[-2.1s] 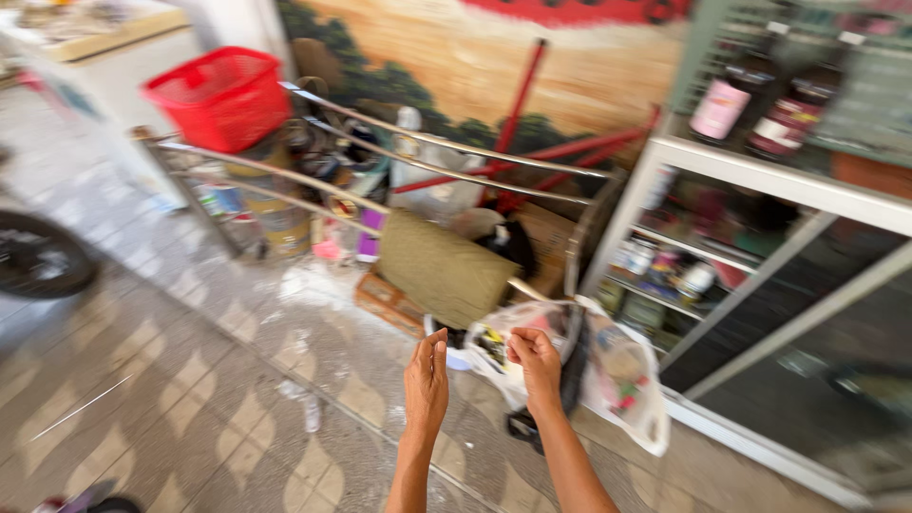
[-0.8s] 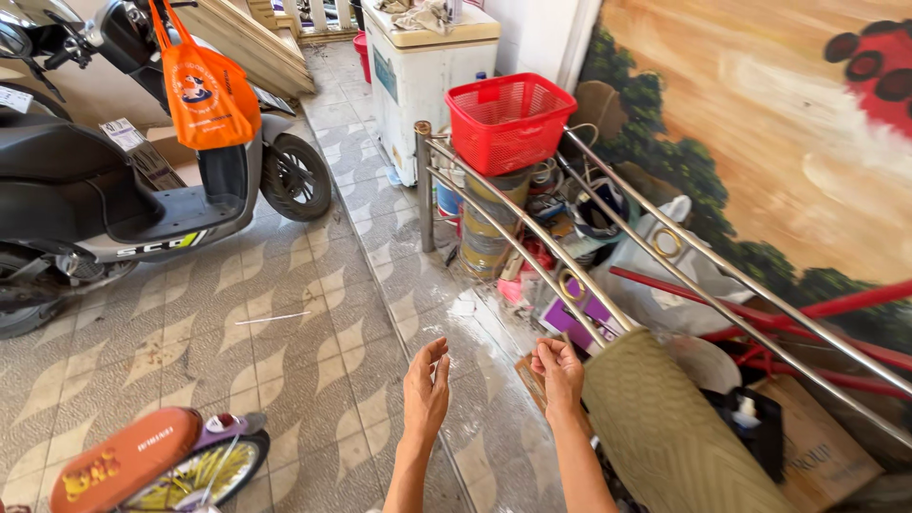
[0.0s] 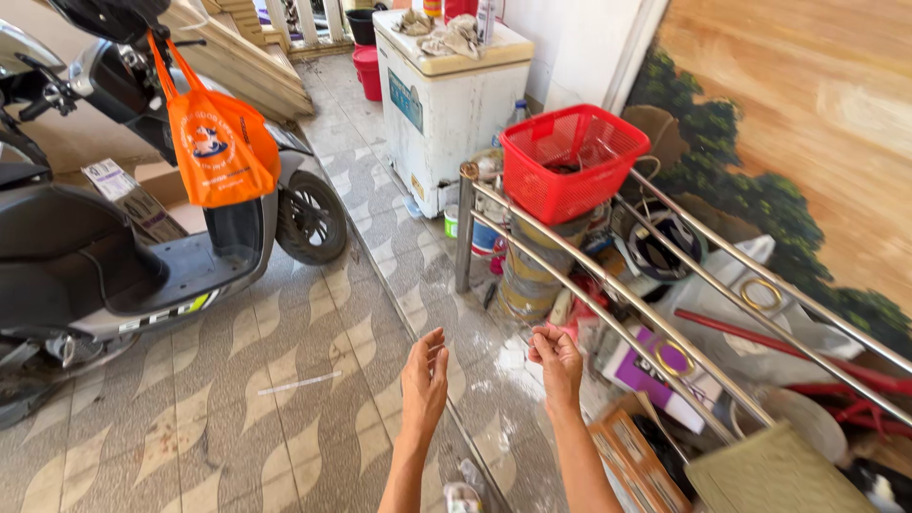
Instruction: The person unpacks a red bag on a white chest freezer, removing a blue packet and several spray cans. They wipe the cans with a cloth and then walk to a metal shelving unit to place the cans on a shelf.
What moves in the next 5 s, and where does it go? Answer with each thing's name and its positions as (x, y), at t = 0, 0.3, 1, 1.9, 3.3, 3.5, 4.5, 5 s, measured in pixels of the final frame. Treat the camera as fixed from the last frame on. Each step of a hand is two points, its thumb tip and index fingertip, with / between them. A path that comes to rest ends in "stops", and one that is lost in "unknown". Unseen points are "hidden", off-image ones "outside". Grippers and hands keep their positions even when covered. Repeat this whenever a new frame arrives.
red bag with blue lining: (460, 9) (460, 9) (460, 9) (460, 9) (460, 9) (460, 9) (468, 16) (474, 40)
left hand: (443, 350)/(438, 330) (424, 283)/(422, 268) (386, 179)/(386, 170) (374, 103)/(376, 99) (417, 26)/(420, 24) (423, 20)/(426, 17) (460, 21)/(463, 10) (459, 36)/(464, 18)
right hand: (538, 336)/(536, 331) (509, 274)/(508, 271) (453, 181)/(452, 181) (425, 119)/(426, 120) (447, 43)/(448, 44) (449, 37)/(450, 37) (483, 20)/(487, 25) (483, 59)/(488, 64)

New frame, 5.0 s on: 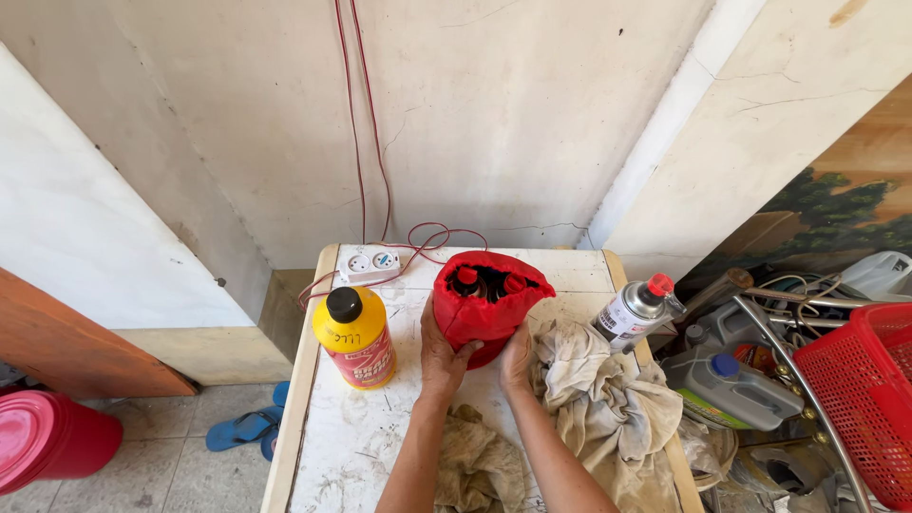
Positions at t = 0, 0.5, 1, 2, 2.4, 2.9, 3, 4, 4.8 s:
red bag with blue lining: (484, 308) (481, 304) (493, 299) (492, 298) (498, 294) (487, 300) (489, 308) (491, 304) (483, 312)
left hand: (481, 344)/(433, 292) (475, 347)/(432, 290) (508, 319)/(442, 259) (504, 333)/(428, 280) (459, 276)/(453, 247) (432, 297)/(433, 291) (434, 297)/(433, 292) (440, 297)/(440, 308) (433, 306)/(429, 315)
right hand: (525, 317)/(509, 306) (518, 312)/(509, 305) (530, 297)/(521, 271) (542, 279)/(542, 267) (545, 278)/(540, 265) (531, 287)/(527, 284) (531, 299)/(528, 289) (536, 296)/(533, 281) (521, 305)/(518, 289)

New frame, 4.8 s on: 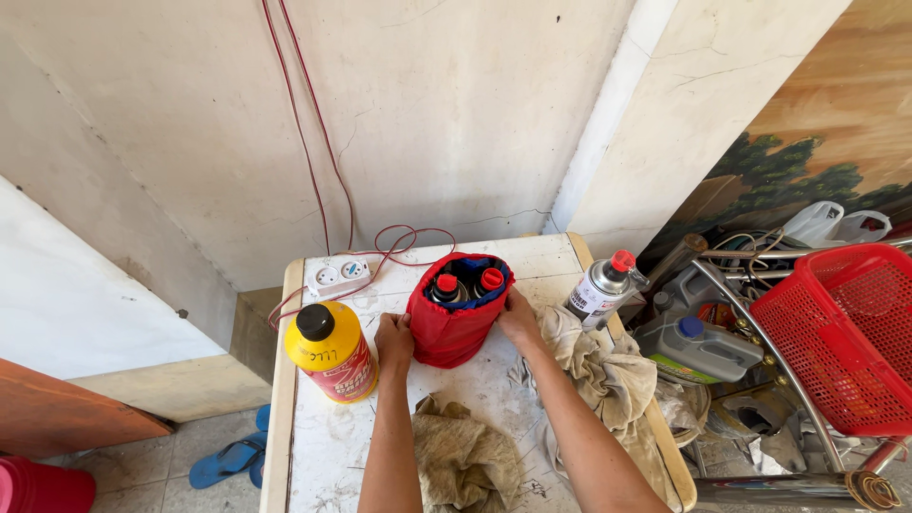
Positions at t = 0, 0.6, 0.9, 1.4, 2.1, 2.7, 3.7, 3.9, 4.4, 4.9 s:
red bag with blue lining: (456, 313) (455, 314) (455, 320) (456, 318) (456, 321) (468, 325) (469, 327) (467, 322) (471, 324) (460, 336)
blue plastic packet: hidden hidden hidden hidden hidden hidden (494, 265) (510, 235) (524, 263) (563, 328)
spray can with red cap: (489, 286) (489, 286) (489, 286) (489, 286) (489, 286) (498, 338) (501, 330) (499, 322) (499, 315) (497, 314)
spray can with red cap: (447, 291) (447, 291) (447, 291) (447, 291) (447, 291) (452, 326) (458, 327) (455, 320) (452, 312) (452, 313)
left hand: (405, 314)/(402, 323) (407, 295)/(407, 306) (406, 304)/(402, 314) (403, 310)/(400, 321) (400, 332)/(395, 330) (488, 368)/(423, 300) (474, 361)/(436, 310) (471, 357)/(433, 305) (476, 347)/(425, 292) (503, 352)/(490, 323)
right hand: (493, 302)/(489, 287) (492, 290)/(486, 281) (487, 290)/(482, 290) (495, 313)/(486, 305) (495, 319)/(494, 303) (514, 322)/(500, 311) (518, 247)/(519, 246) (547, 212)/(548, 215) (557, 242)/(553, 238) (577, 281)/(564, 279)

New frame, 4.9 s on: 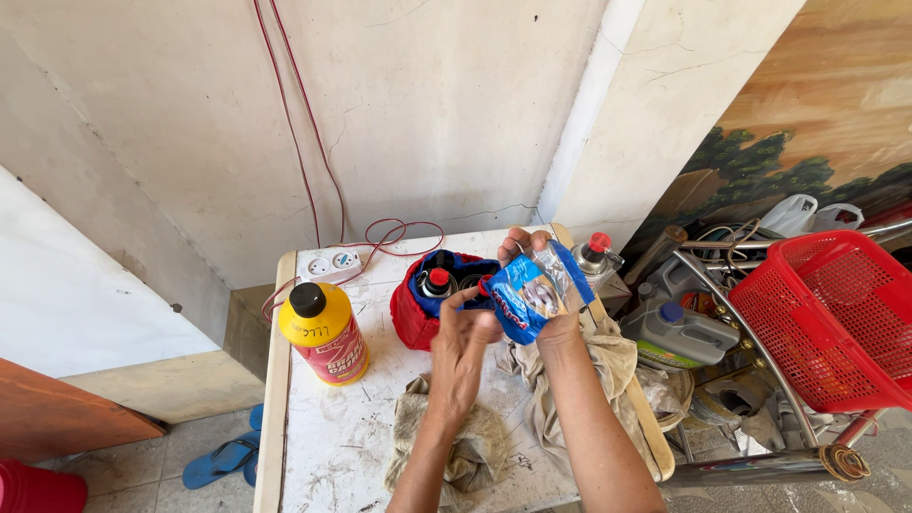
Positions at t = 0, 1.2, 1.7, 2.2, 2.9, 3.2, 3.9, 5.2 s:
blue plastic packet: (539, 292) (503, 327) (508, 354) (469, 368) (420, 388) (421, 394) (466, 373) (464, 407)
left hand: (483, 316)/(473, 292) (474, 304)/(471, 324) (482, 314)/(479, 334) (440, 328)/(453, 326) (411, 336)/(428, 351) (408, 339)/(428, 357) (413, 342)/(427, 378) (418, 364)/(421, 395)
right hand: (550, 248)/(538, 247) (527, 318)/(527, 288) (521, 318)/(530, 314) (536, 336)/(512, 360) (483, 385)/(456, 377) (484, 390)/(458, 384) (489, 339)/(492, 346) (516, 323)/(506, 335)

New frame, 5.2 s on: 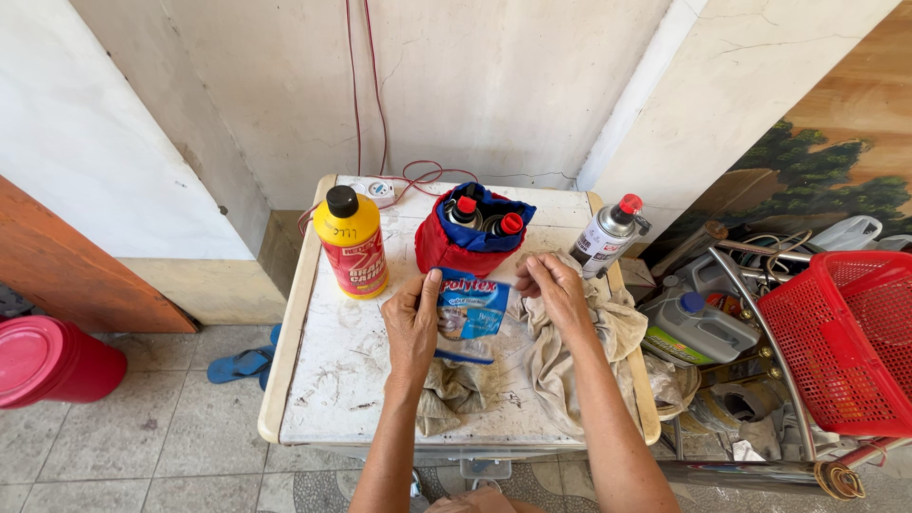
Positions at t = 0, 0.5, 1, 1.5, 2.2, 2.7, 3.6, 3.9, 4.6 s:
blue plastic packet: (469, 315) (417, 355) (429, 389) (432, 376) (431, 359) (430, 346) (412, 335) stops
small dirty olive-beige rag: (450, 388) (450, 370) (432, 358) (437, 358) (435, 368) (463, 365) stops
left hand: (434, 272)/(432, 303) (397, 309)/(392, 324) (406, 332)/(410, 324) (405, 336)/(387, 311) (408, 319)/(401, 302) (409, 313)/(413, 303) (465, 258)/(442, 201) (477, 247)/(437, 198) (475, 245)/(446, 194)
right hand: (532, 261)/(520, 272) (462, 349)/(469, 338) (416, 355)/(408, 329) (419, 341)/(417, 329) (420, 323)/(424, 314) (460, 307)/(477, 291) (496, 270)/(520, 226) (513, 250)/(536, 223) (490, 221)/(512, 198)

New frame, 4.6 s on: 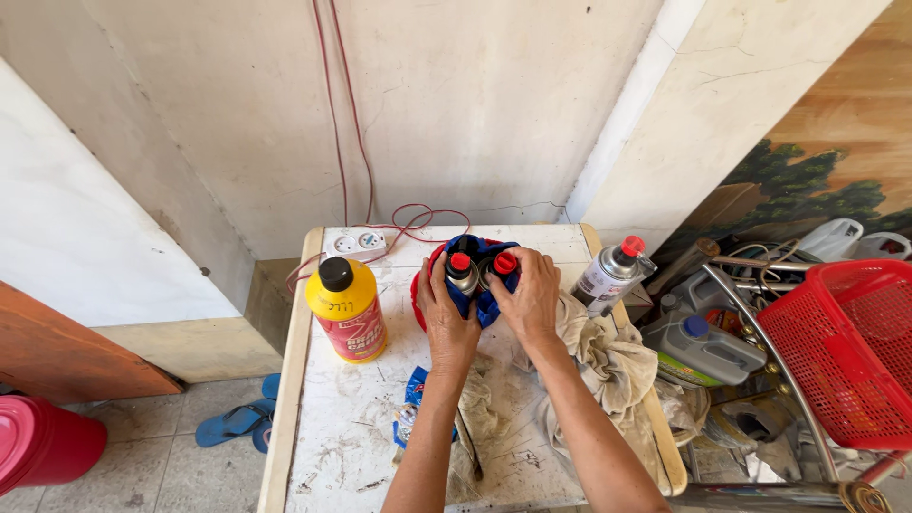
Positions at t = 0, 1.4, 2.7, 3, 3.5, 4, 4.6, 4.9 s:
red bag with blue lining: (470, 285) (468, 286) (456, 286) (454, 296) (467, 289) (465, 292) (445, 300) (436, 294)
spray can with red cap: (503, 269) (538, 236) (527, 251) stops
spray can with red cap: (460, 272) (460, 272) (459, 272) (502, 242) (545, 309) (525, 315) (441, 320) (441, 320)
left hand: (475, 302)/(441, 254) (459, 313)/(432, 258) (440, 303)/(426, 261) (440, 313)/(424, 266) (438, 316)/(447, 283) (449, 320)/(434, 268) (440, 333)/(426, 283) (431, 337)/(414, 309)
right hand: (488, 276)/(509, 251) (532, 219)/(556, 200) (447, 295)/(472, 247) (508, 253)/(542, 208) (542, 311)/(569, 278) (512, 327)/(541, 284) (498, 291)/(482, 278) (481, 296)/(470, 285)

